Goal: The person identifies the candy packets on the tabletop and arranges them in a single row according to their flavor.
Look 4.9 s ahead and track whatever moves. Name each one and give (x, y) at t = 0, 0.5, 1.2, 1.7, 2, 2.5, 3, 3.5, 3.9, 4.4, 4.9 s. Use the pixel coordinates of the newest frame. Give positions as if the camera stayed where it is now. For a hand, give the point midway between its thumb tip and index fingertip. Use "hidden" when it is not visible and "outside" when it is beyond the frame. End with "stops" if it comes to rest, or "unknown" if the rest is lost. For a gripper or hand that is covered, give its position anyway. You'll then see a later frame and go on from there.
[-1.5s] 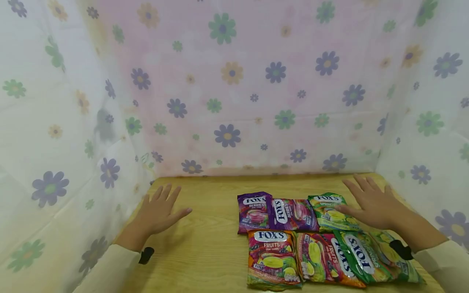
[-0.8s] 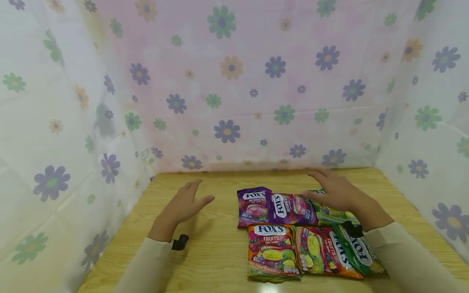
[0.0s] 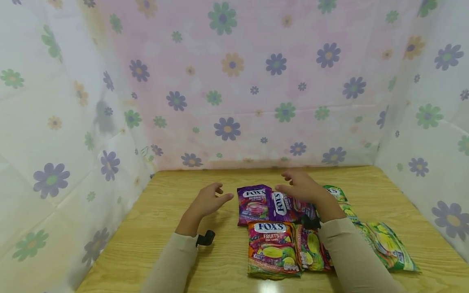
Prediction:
purple Fox's Berries candy packet: (254, 204) (254, 204) (252, 204) (249, 203) (248, 202) (246, 197) (245, 193) (237, 190) (227, 185) (210, 179) (192, 181)
left hand: (224, 189) (230, 198) (236, 202) (237, 200) (235, 197) (231, 192) (228, 187) (220, 184) (211, 180) (191, 176) (172, 181)
right hand: (273, 181) (262, 191) (254, 202) (250, 202) (253, 199) (255, 196) (255, 193) (247, 189) (237, 185) (221, 180) (205, 187)

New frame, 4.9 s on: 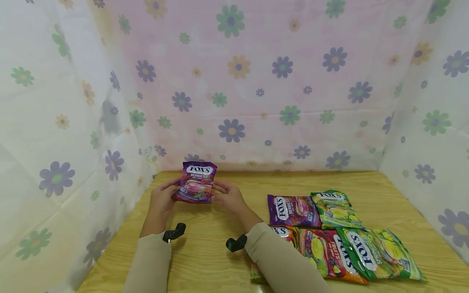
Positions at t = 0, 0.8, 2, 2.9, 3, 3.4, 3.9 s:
purple Fox's Berries candy packet: (196, 182) (190, 192) stops
left hand: (175, 181) (168, 192) (166, 193) (169, 178) (171, 177) (181, 173) (212, 177)
right hand: (208, 189) (202, 195) (202, 200) (201, 192) (204, 189) (220, 185) (249, 181)

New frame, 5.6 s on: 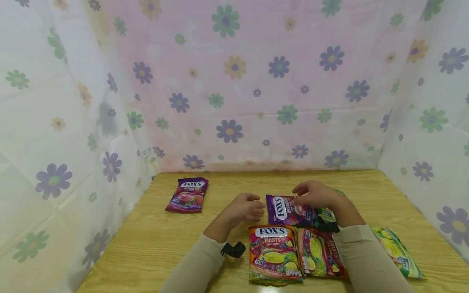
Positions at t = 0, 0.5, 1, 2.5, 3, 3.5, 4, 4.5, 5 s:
purple Fox's Berries candy packet: (292, 211) (291, 210) (290, 209) (286, 204) (277, 194) (275, 191) (273, 189) (268, 189) (264, 188)
left hand: (258, 201) (260, 206) (263, 210) (264, 209) (263, 203) (260, 196) (252, 189) (248, 185) (244, 182)
right hand: (286, 197) (283, 205) (283, 205) (285, 188) (284, 182) (284, 178) (281, 178) (276, 180) (273, 178)

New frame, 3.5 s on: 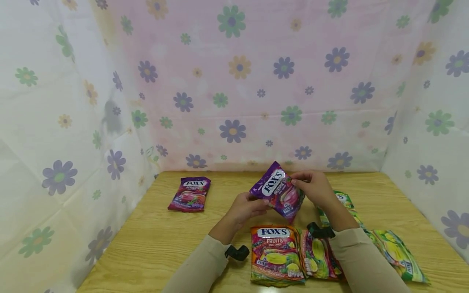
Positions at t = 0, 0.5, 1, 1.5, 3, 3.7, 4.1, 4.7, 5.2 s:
purple Fox's Berries candy packet: (279, 191) (276, 190) (271, 189) (268, 188) (242, 178) (229, 186) (226, 189) (224, 194) (221, 197)
left hand: (262, 196) (255, 189) (251, 185) (247, 182) (218, 174) (206, 180) (203, 180) (203, 182) (202, 185)
right hand: (287, 179) (284, 179) (279, 181) (276, 179) (253, 175) (239, 186) (236, 190) (235, 195) (235, 196)

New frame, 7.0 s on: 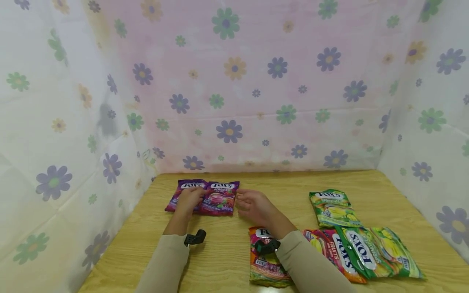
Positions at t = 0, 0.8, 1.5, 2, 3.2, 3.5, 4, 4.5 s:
orange Fox's Fruits candy packet: (267, 260) (267, 260) (267, 260) (267, 260) (273, 254) (272, 250) (266, 232) (265, 231)
left hand: (199, 189) (225, 195) (249, 215) (250, 225) (250, 226) (253, 222) (255, 229) (254, 225)
right hand: (234, 193) (252, 201) (271, 214) (277, 217) (276, 223) (275, 217) (275, 202) (270, 204)

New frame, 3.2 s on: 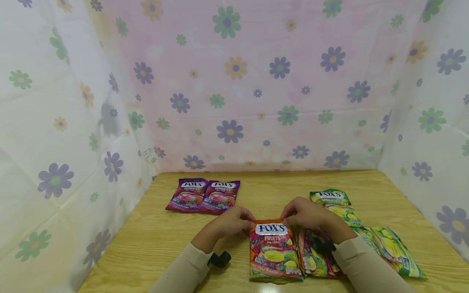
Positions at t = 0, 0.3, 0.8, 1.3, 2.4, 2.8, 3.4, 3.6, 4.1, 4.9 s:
orange Fox's Fruits candy packet: (275, 250) (275, 245) (268, 228) (267, 227) (262, 193) (257, 186) (251, 182) (252, 185) (253, 193) (252, 198)
left hand: (251, 225) (254, 221) (256, 228) (255, 224) (239, 191) (234, 187) (226, 184) (226, 186) (228, 188) (228, 191)
right hand: (277, 222) (276, 216) (276, 200) (271, 202) (271, 191) (267, 185) (264, 188) (264, 190) (264, 193) (264, 197)

